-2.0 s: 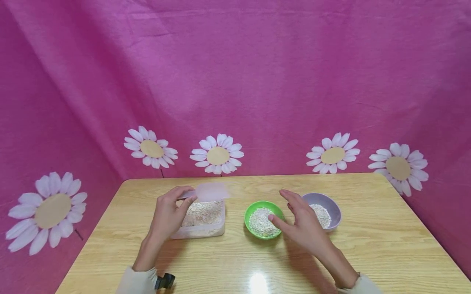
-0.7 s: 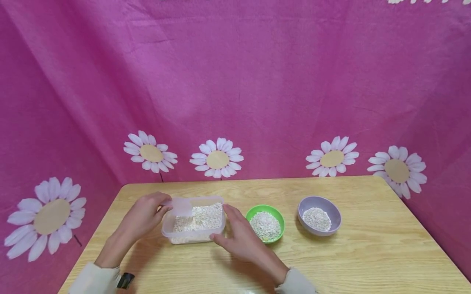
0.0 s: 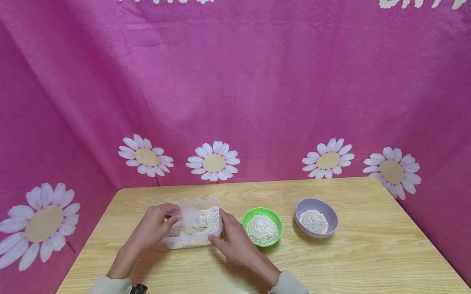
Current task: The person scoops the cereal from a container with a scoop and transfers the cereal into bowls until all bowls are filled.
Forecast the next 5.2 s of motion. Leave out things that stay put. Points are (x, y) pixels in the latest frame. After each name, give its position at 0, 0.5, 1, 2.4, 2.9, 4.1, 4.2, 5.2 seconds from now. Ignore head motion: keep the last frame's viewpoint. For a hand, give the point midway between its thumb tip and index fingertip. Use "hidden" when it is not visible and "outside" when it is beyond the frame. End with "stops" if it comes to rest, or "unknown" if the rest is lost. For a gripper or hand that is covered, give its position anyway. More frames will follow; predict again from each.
translucent plastic scoop: (190, 218) (201, 217) (197, 215) (181, 206) (198, 200) (278, 200) (281, 200) (299, 204)
left hand: (188, 212) (198, 213) (190, 210) (173, 206) (191, 200) (269, 195) (272, 196) (291, 198)
right hand: (219, 217) (219, 217) (221, 214) (224, 212) (247, 211) (314, 209) (317, 209) (324, 216)

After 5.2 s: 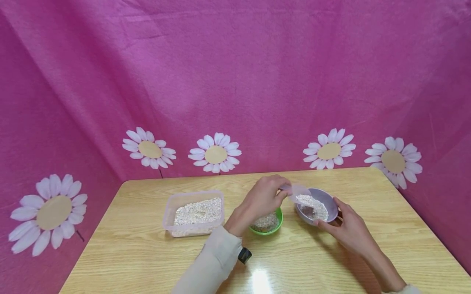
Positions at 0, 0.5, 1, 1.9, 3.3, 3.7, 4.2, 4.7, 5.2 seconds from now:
translucent plastic scoop: (299, 194) (298, 189) (300, 192) (253, 187) (176, 201) (170, 202) (173, 211) (185, 218) (202, 215)
left hand: (291, 189) (291, 184) (293, 187) (245, 185) (170, 199) (165, 200) (170, 206) (183, 213) (199, 213)
right hand: (324, 206) (323, 206) (323, 206) (308, 200) (223, 209) stops

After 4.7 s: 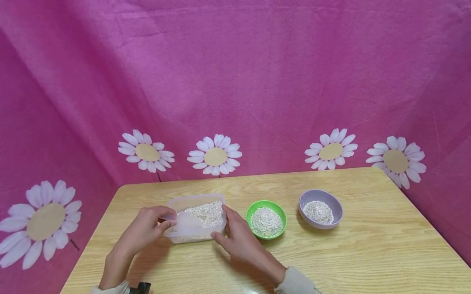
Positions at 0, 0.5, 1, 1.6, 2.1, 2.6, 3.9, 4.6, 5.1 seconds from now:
translucent plastic scoop: (185, 223) (203, 220) (202, 220) (183, 204) (183, 196) (212, 190) (293, 191) (303, 200) (306, 198)
left hand: (183, 218) (200, 217) (198, 215) (174, 203) (175, 199) (202, 191) (282, 188) (295, 195) (300, 194)
right hand: (222, 214) (222, 212) (223, 213) (223, 211) (234, 208) (271, 199) (328, 204) (325, 207) (325, 207)

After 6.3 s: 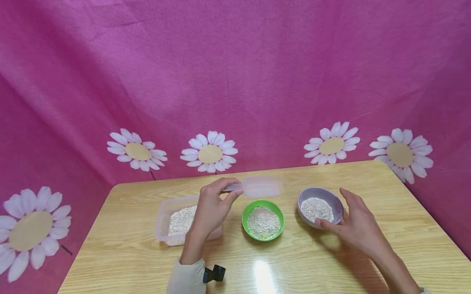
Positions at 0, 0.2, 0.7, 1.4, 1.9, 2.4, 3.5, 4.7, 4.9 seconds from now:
translucent plastic scoop: (257, 187) (228, 191) (182, 197) (172, 204) (170, 211) (192, 210) (185, 206) (210, 196) (224, 195)
left hand: (244, 186) (218, 190) (174, 196) (167, 202) (166, 208) (187, 207) (178, 203) (200, 198) (215, 194)
right hand: (326, 203) (314, 197) (238, 204) (216, 212) (218, 211) (218, 211) (219, 208) (275, 202) (285, 200)

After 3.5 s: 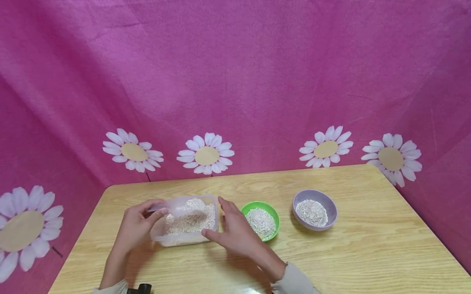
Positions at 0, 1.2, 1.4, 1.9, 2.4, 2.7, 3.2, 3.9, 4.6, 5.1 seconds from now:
translucent plastic scoop: (181, 207) (206, 197) (221, 196) (264, 195) (292, 199) (298, 204) (305, 194) (290, 197) (236, 195) (197, 198)
left hand: (174, 204) (196, 198) (211, 195) (253, 192) (283, 195) (290, 198) (297, 188) (283, 193) (227, 194) (188, 198)
right hand: (215, 209) (271, 203) (281, 201) (307, 202) (322, 207) (321, 209) (321, 208) (321, 208) (306, 201) (267, 202)

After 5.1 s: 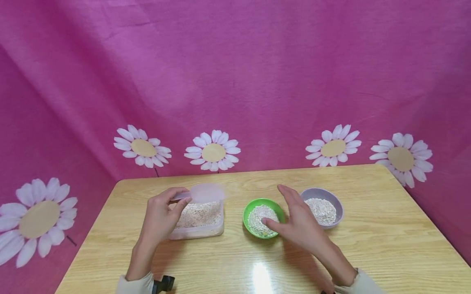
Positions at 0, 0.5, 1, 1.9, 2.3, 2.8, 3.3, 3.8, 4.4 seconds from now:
translucent plastic scoop: (203, 194) (181, 202) (171, 210) (189, 214) (203, 211) (198, 207) (182, 198) (184, 194) (215, 191)
left hand: (195, 194) (176, 203) (167, 208) (185, 211) (199, 208) (192, 205) (175, 199) (176, 196) (207, 191)
right hand: (272, 199) (241, 208) (220, 213) (221, 209) (221, 209) (222, 207) (223, 205) (229, 204) (267, 196)

